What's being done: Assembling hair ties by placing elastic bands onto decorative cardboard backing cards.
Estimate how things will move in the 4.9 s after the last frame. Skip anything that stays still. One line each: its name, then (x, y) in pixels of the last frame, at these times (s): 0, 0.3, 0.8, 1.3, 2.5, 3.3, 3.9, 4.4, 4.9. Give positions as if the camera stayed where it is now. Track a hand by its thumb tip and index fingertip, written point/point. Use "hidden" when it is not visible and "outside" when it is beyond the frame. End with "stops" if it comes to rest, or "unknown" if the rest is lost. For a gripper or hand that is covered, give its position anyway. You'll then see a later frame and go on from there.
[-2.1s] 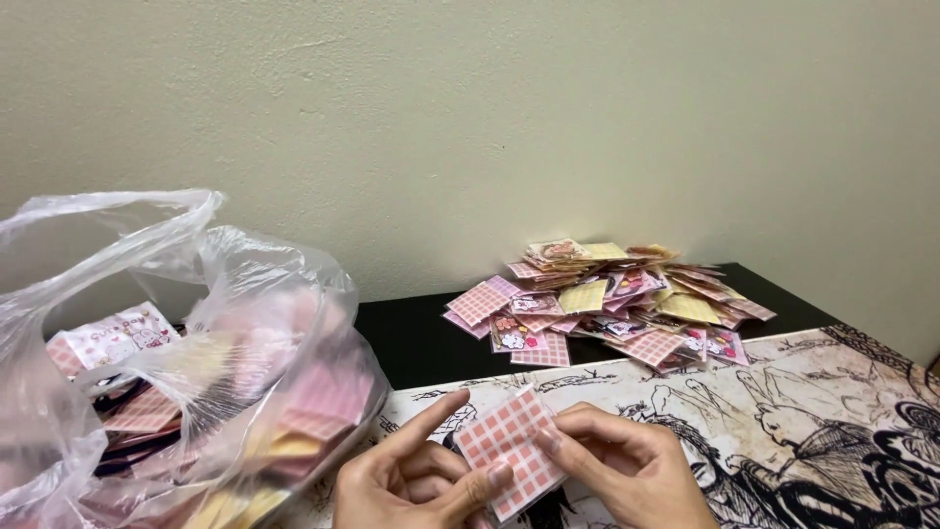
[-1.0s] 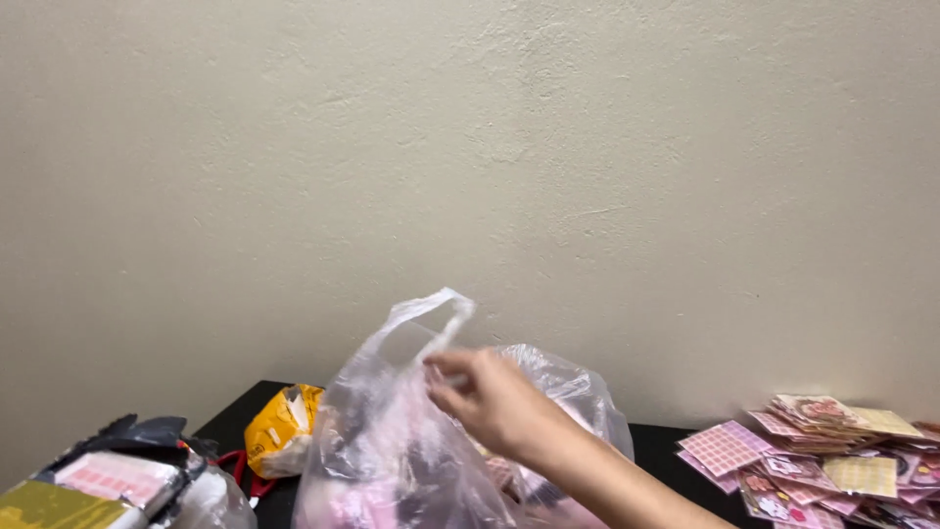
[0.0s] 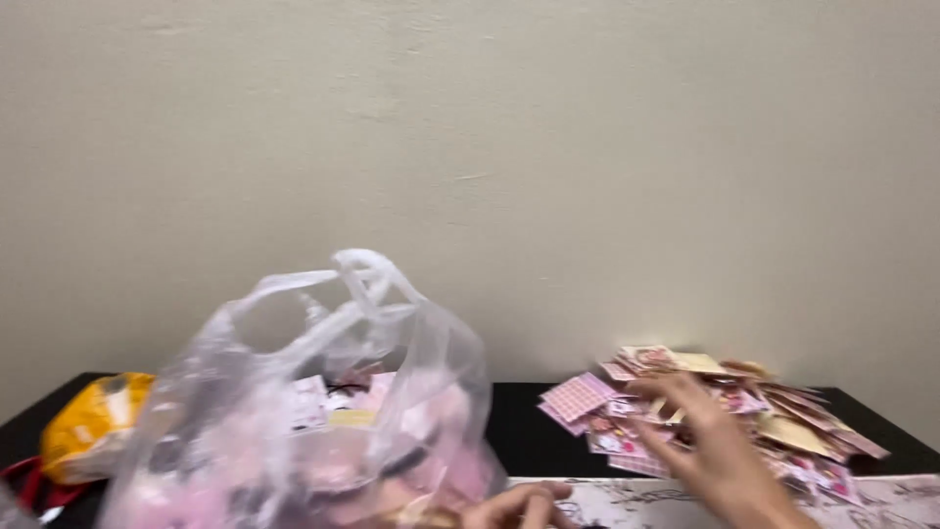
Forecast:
pink checkered cartoon card packet: hidden (629, 423) (637, 468) (633, 450) outside outside outside outside outside
left hand: (543, 491)/(572, 491) (550, 482)/(576, 495) (600, 527)/outside (634, 478)/(611, 426) (560, 523)/outside outside outside outside outside
right hand: (629, 428)/(625, 389) (622, 451)/(622, 425) outside/(622, 518) outside outside outside outside outside outside

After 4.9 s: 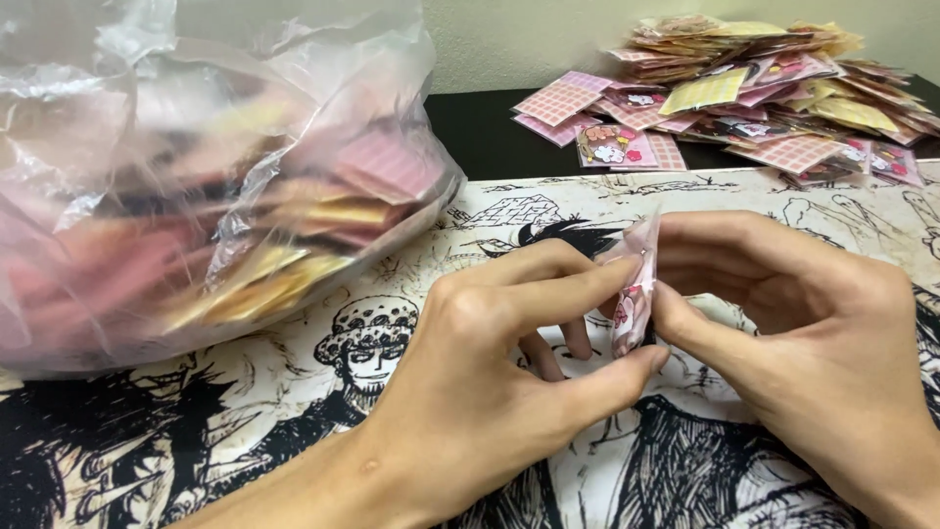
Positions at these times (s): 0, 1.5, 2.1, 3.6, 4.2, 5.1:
pink checkered cartoon card packet: (634, 287) (634, 275) (635, 267) (586, 267) stops
pink elastic hair tie: hidden hidden hidden hidden (698, 248) (752, 276)
left hand: (655, 359)/(662, 268) (628, 324)/(660, 262) (630, 301)/(648, 251) (598, 273)/(620, 253) (597, 271)/(609, 243) (576, 237)/(545, 204)
right hand: (639, 300)/(634, 233) (649, 284)/(647, 226) (662, 269)/(662, 213) (669, 259)/(623, 240) (673, 256)/(674, 277) (665, 262)/(633, 284)

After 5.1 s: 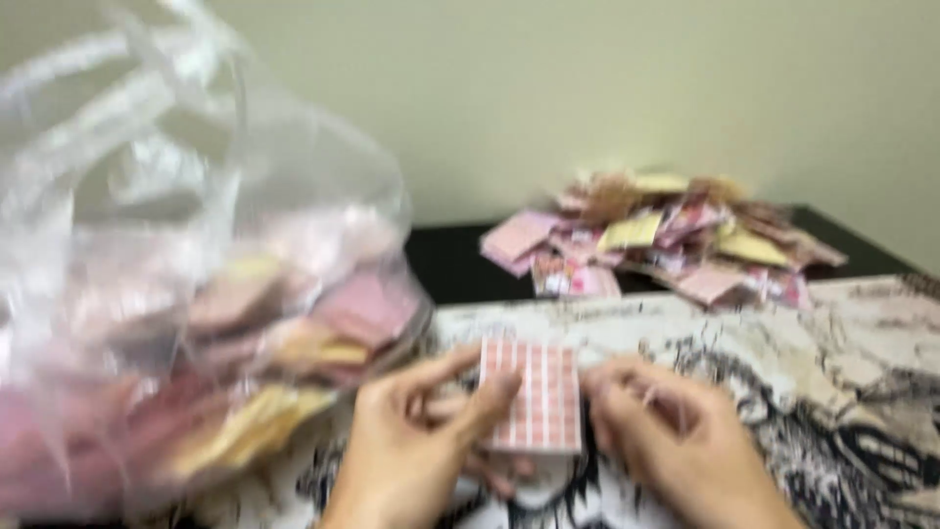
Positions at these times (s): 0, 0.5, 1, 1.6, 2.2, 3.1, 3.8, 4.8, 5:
pink checkered cartoon card packet: (529, 395) (530, 391) (513, 424) (487, 432) (539, 418) (527, 447) (501, 426) (577, 471) (600, 483)
pink elastic hair tie: (661, 404) (639, 420) (634, 440) (624, 452) (668, 394) (638, 450) outside outside outside
left hand: (517, 381)/(499, 342) (514, 375)/(501, 329) (550, 414)/(549, 388) (532, 405)/(534, 396) (520, 389)/(529, 361) (531, 386)/(555, 401) (514, 366)/(528, 406) (605, 514)/(597, 494) outside
right hand: (594, 392)/(573, 408) (568, 401)/(576, 431) (563, 435)/(558, 457) (539, 472)/(547, 479) (593, 380)/(590, 400) (545, 467)/(575, 348) (548, 381)/(506, 378) (586, 423)/(562, 340) (592, 416)/(564, 343)

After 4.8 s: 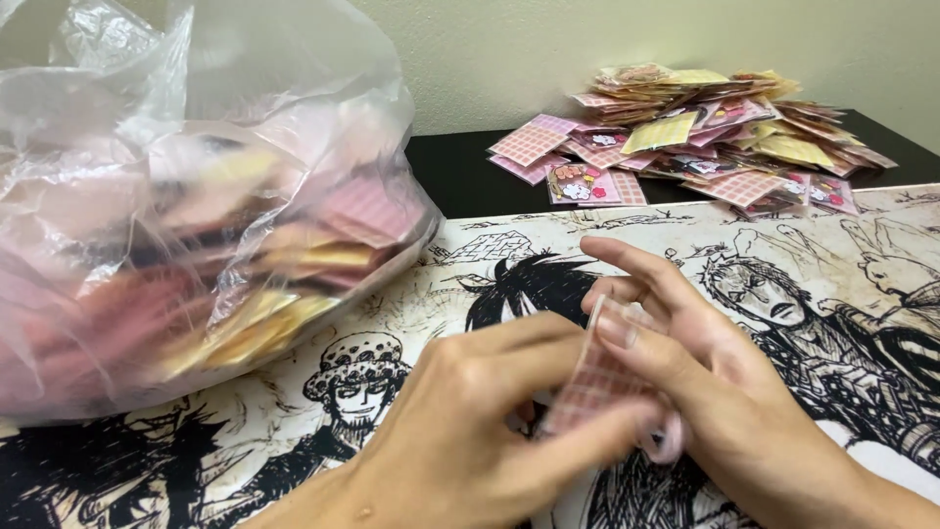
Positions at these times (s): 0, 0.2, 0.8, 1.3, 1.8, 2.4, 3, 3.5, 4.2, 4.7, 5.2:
pink checkered cartoon card packet: (605, 375) (625, 391) (521, 295) (523, 301) (504, 288) (503, 288) (504, 289) (505, 289) (507, 292) (562, 333) (574, 238)
pink elastic hair tie: (664, 436) (677, 443) (573, 305) (559, 295) (543, 282) (542, 282) (544, 279) (545, 280) (544, 282) (602, 335) (584, 225)
left hand: (645, 414)/(632, 396) (697, 521)/(633, 433) (551, 300)/(569, 353) (522, 286)/(560, 355) (508, 278)/(525, 351) (508, 273)/(517, 346) (509, 277)/(528, 352) (510, 277)/(519, 350) (511, 278)/(524, 351) (563, 334)/(565, 418) (510, 265)/(556, 284)
right hand: (615, 325)/(586, 242) (621, 321)/(587, 248) (607, 317)/(584, 247) (614, 322)/(613, 281) unknown

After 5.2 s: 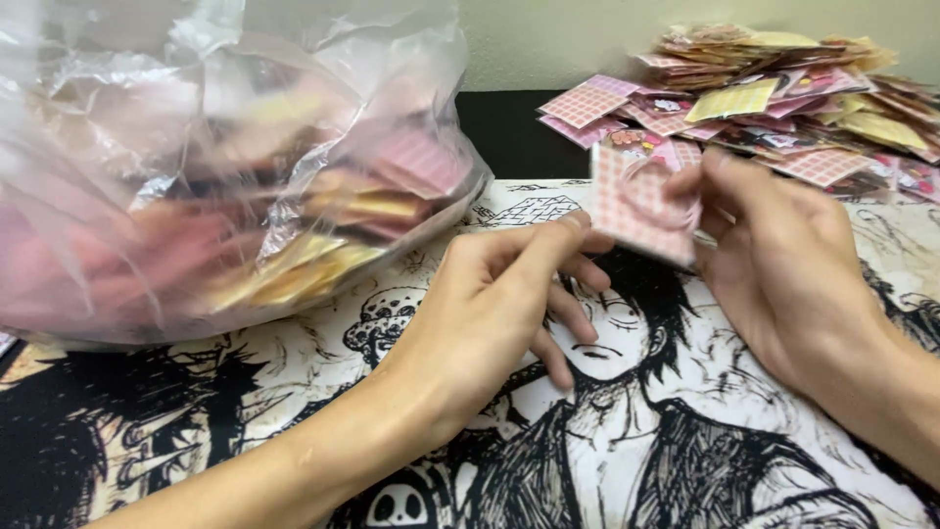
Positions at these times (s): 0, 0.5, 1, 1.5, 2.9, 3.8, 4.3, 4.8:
pink checkered cartoon card packet: (645, 206) (583, 224) (590, 230) (594, 226) (594, 237) (612, 239) hidden hidden
pink elastic hair tie: (658, 193) (595, 252) (601, 257) (600, 253) (589, 231) (623, 244) hidden hidden
left hand: (589, 224)/(629, 253) (582, 232)/(591, 278) (592, 231)/(600, 274) (591, 229)/(598, 283) (570, 208)/(611, 283) (605, 223)/(639, 277) unknown
right hand: (713, 167)/(681, 195) (622, 449)/(588, 437) (618, 507)/(487, 463) outside/(471, 501) outside/(481, 505) (691, 247)/(622, 251) outside/(452, 74) outside

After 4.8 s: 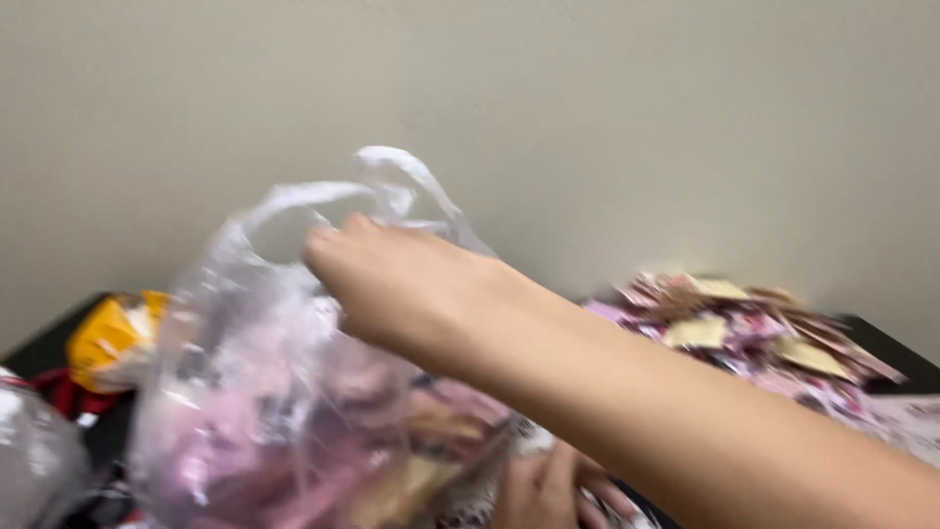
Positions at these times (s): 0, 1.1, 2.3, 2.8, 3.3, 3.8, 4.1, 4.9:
yellow card packet with black hair tie: (695, 332) (679, 364) (676, 527) outside (680, 526) (668, 520) (680, 482) (670, 498)
left hand: (579, 427)/(628, 485) (631, 444)/(655, 500) (674, 499)/(677, 505) (679, 515)/(681, 519) outside (676, 519)/(684, 517) (664, 502)/(660, 468) outside/(677, 495)
right hand: (382, 296)/(361, 290) (674, 387)/(673, 360) outside/(645, 468) (680, 513)/(651, 450) (683, 525)/(683, 452) (682, 521)/(666, 460) (710, 495)/(696, 463) outside/(664, 467)

